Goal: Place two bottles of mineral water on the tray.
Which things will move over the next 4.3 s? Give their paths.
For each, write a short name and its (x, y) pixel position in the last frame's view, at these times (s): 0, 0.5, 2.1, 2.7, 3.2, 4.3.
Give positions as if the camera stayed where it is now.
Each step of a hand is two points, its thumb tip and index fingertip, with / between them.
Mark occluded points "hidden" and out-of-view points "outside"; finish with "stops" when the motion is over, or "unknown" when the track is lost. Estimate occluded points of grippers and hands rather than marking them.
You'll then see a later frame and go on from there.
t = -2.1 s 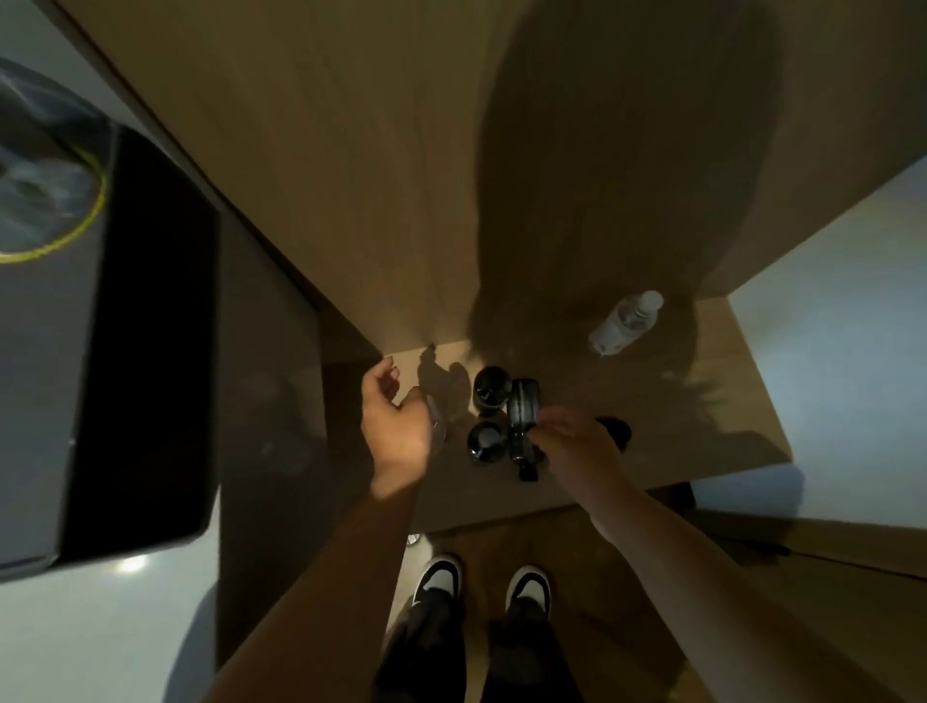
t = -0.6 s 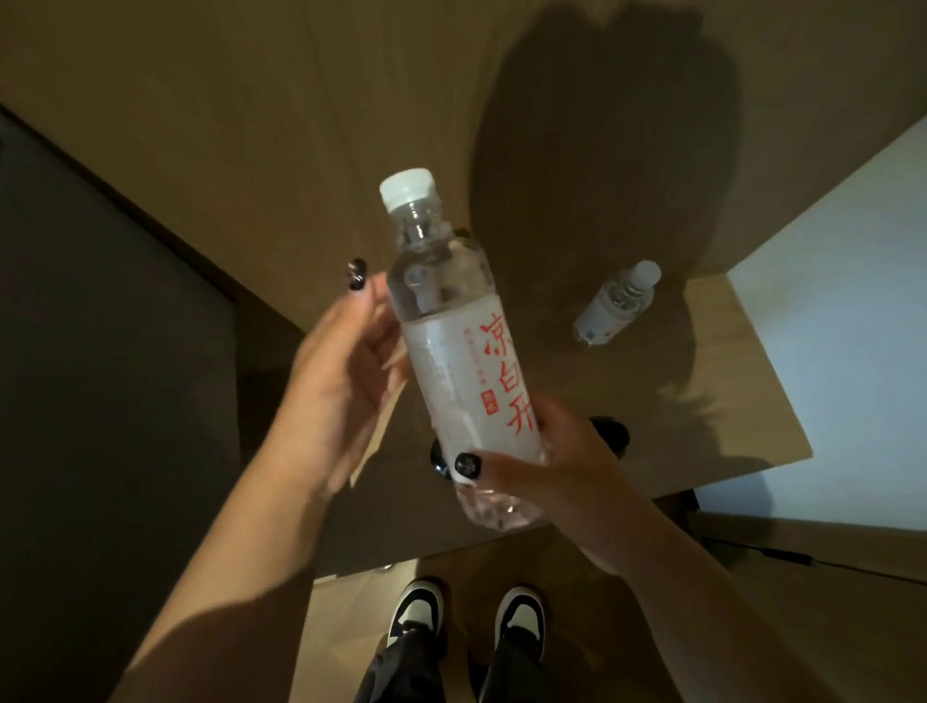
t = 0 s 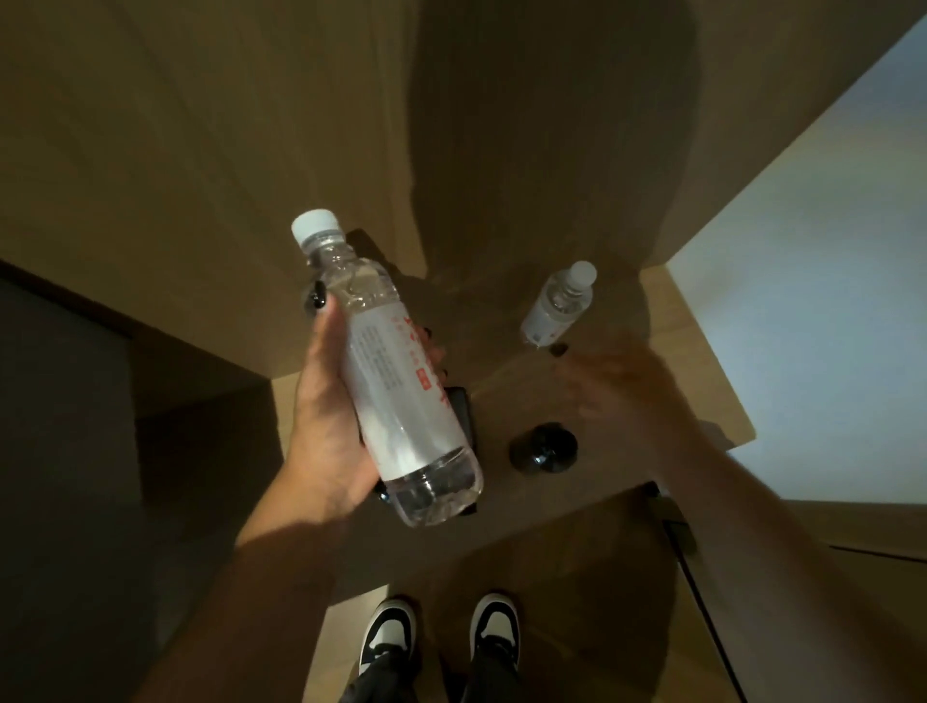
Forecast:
clear water bottle with white cap: (394, 380) (400, 394) (382, 477) (265, 515) hidden hidden
clear water bottle with white cap: (556, 306) (554, 306) (470, 305) (556, 383) hidden hidden
left hand: (339, 293)/(399, 284) (363, 318)/(423, 331) (387, 383)/(399, 386) (258, 399)/(314, 382) unknown
right hand: (553, 355)/(558, 364) (560, 293)/(576, 256) (389, 330)/(458, 276) (576, 334)/(530, 313) unknown

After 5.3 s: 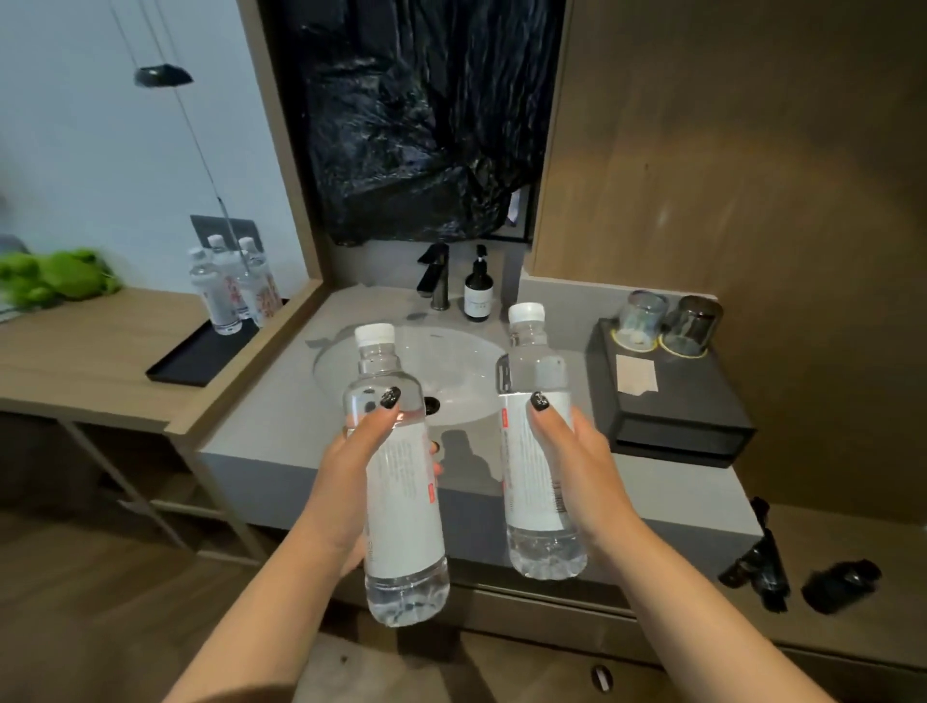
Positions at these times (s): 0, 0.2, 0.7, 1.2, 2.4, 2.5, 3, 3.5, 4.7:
clear water bottle with white cap: (397, 486) (357, 441) (237, 382) (67, 334) (150, 280) (158, 280) (184, 292) (198, 295) (107, 261)
clear water bottle with white cap: (537, 449) (461, 411) (321, 356) (144, 331) (197, 287) (201, 285) (217, 293) (220, 294) (129, 255)
left hand: (404, 407)/(424, 419) (364, 371)/(381, 389) (251, 331)/(226, 351) (77, 285)/(108, 309) (161, 271)/(166, 270) (166, 277)/(170, 273) (189, 298)/(191, 283) (200, 303)/(201, 283) (148, 240)/(158, 227)
right hand: (532, 403)/(512, 405) (457, 378)/(446, 380) (314, 328)/(313, 330) (154, 309)/(166, 319) (196, 297)/(222, 288) (202, 298)/(225, 288) (215, 304)/(246, 295) (212, 312)/(242, 295) (176, 270)/(197, 255)

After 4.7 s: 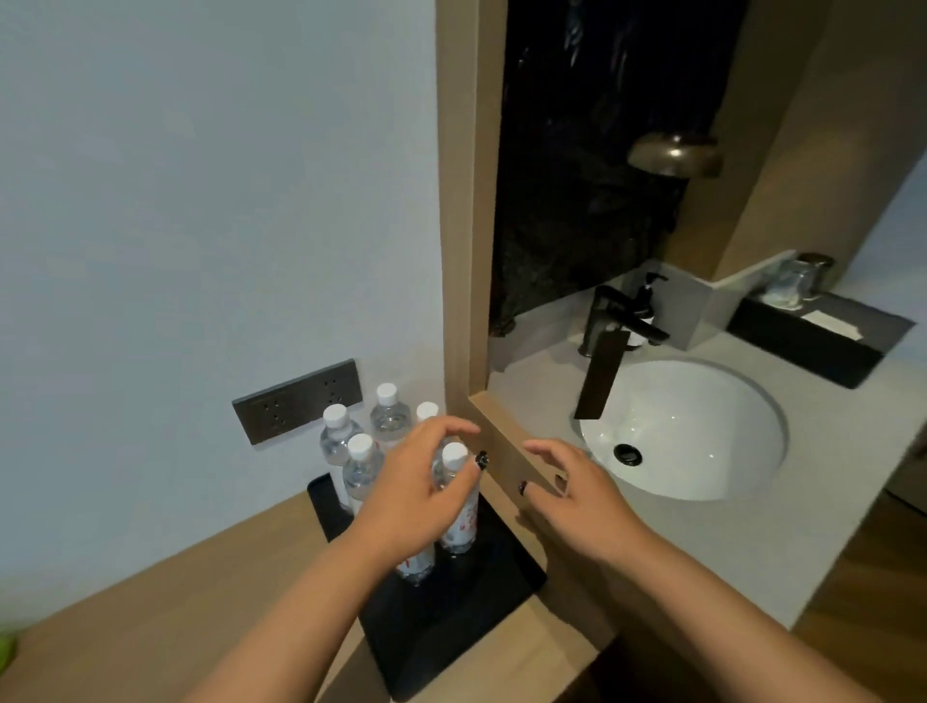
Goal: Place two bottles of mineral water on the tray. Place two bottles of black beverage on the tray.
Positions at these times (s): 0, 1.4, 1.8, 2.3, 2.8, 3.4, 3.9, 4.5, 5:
left hand: (477, 459)/(483, 428) outside outside outside outside outside outside/(913, 325) (878, 366)/(846, 358) (857, 389)/(825, 379)
right hand: (520, 479)/(516, 437) outside outside outside outside outside outside (883, 355)/(867, 350) (856, 382)/(843, 377)

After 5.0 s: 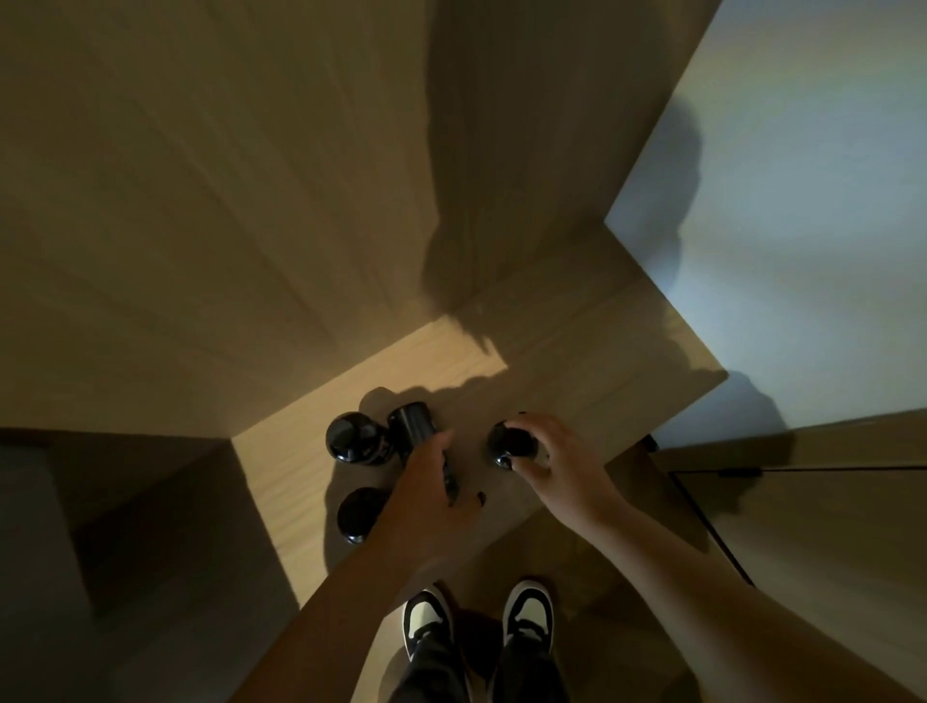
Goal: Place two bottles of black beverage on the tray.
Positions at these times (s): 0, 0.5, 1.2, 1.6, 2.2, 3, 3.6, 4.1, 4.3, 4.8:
black beverage bottle: (510, 444) (500, 432) (248, 458) (250, 482) (300, 468) hidden hidden hidden hidden hidden
black beverage bottle: (356, 439) (356, 439) (356, 439) (356, 434) (435, 390) hidden hidden hidden hidden hidden
left hand: (482, 488)/(452, 424) (536, 492)/(498, 401) (285, 452)/(231, 428) (280, 470)/(224, 452) (280, 490)/(295, 429) unknown
right hand: (510, 454)/(506, 418) (516, 403)/(499, 378) (336, 454)/(346, 396) (347, 429)/(351, 406) (453, 315)/(528, 132) unknown

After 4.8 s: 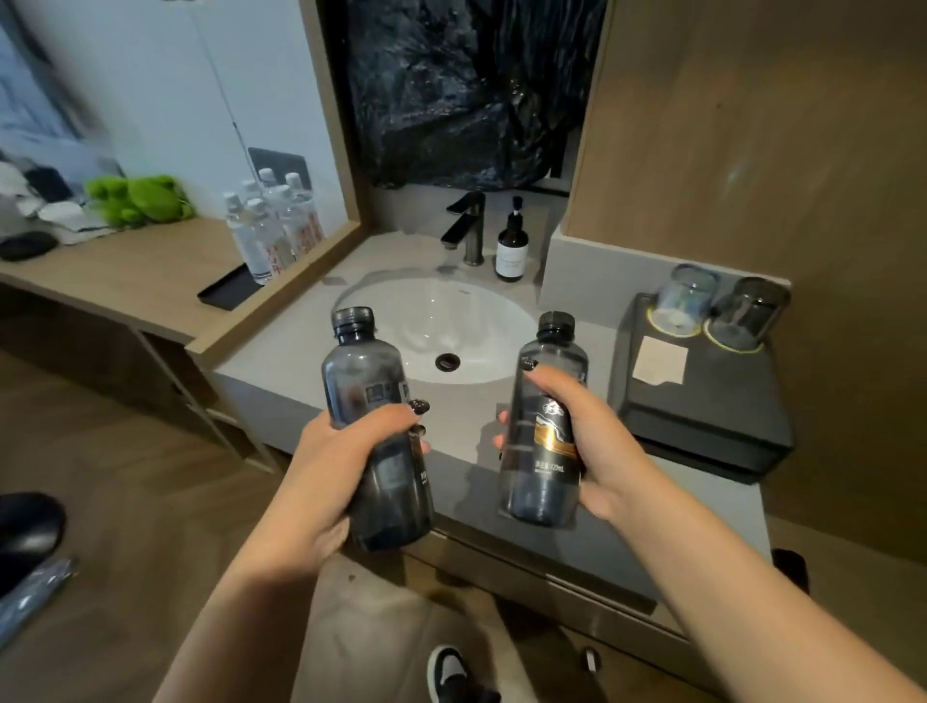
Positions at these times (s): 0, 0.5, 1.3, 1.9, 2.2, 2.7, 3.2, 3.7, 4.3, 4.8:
black beverage bottle: (377, 432) (264, 324) (131, 238) (149, 213) (158, 220) (199, 244) (220, 254) (194, 225) (138, 197) hidden
black beverage bottle: (545, 423) (367, 304) (205, 238) (192, 210) (183, 215) (203, 231) (217, 234) (209, 229) (168, 203) hidden
left hand: (421, 419)/(410, 402) (291, 305)/(283, 300) (153, 226)/(169, 237) (174, 218)/(179, 211) (174, 240)/(185, 225) (213, 262)/(225, 254) (228, 275)/(236, 260) (209, 239)/(225, 224) (194, 225)/(215, 201) (262, 372)/(318, 355)
right hand: (523, 375)/(514, 385) (350, 283)/(358, 295) (205, 223)/(231, 241) (198, 198)/(231, 217) (208, 217)/(229, 224) (227, 255)/(250, 248) (230, 261)/(260, 258) (228, 261)/(271, 252) (222, 258)/(266, 245) (266, 427)/(343, 415)

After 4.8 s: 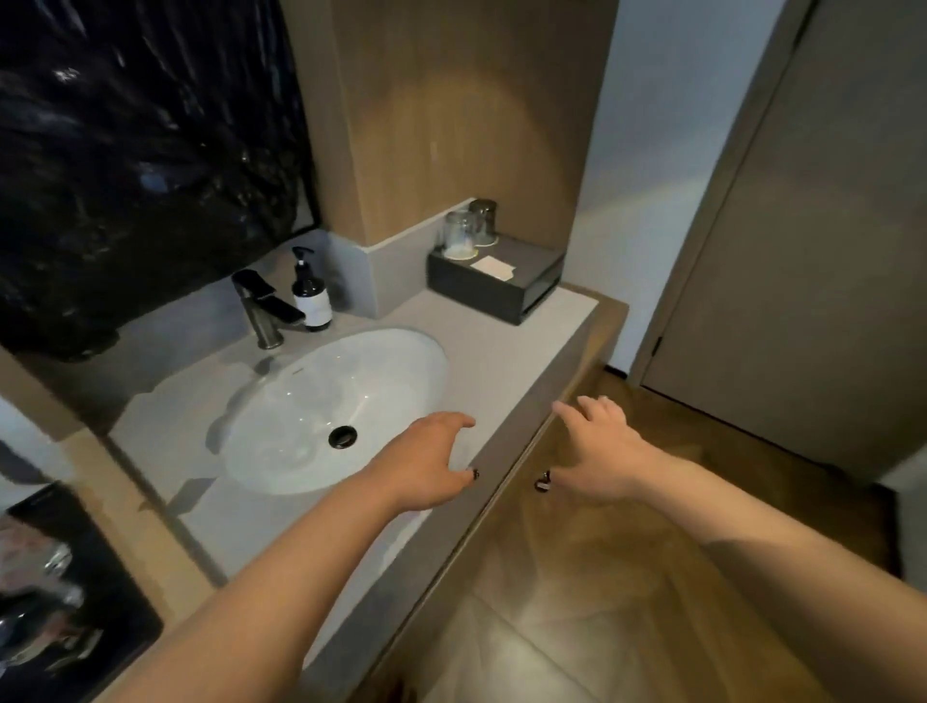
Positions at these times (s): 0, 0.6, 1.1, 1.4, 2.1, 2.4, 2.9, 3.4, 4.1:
black beverage bottle: hidden hidden hidden hidden hidden hidden (559, 325) (552, 339) (565, 303)
left hand: (479, 464)/(475, 410) (587, 381)/(594, 354) (622, 308)/(627, 290) (637, 294)/(636, 280) (597, 290)/(589, 276) unknown
right hand: (544, 466)/(557, 391) (646, 389)/(665, 346) (663, 319)/(677, 295) (680, 297)/(684, 277) (643, 267)/(639, 270) (620, 268)/(614, 267) (590, 296)/(586, 298) (600, 328)/(593, 327) (584, 310)/(571, 302)

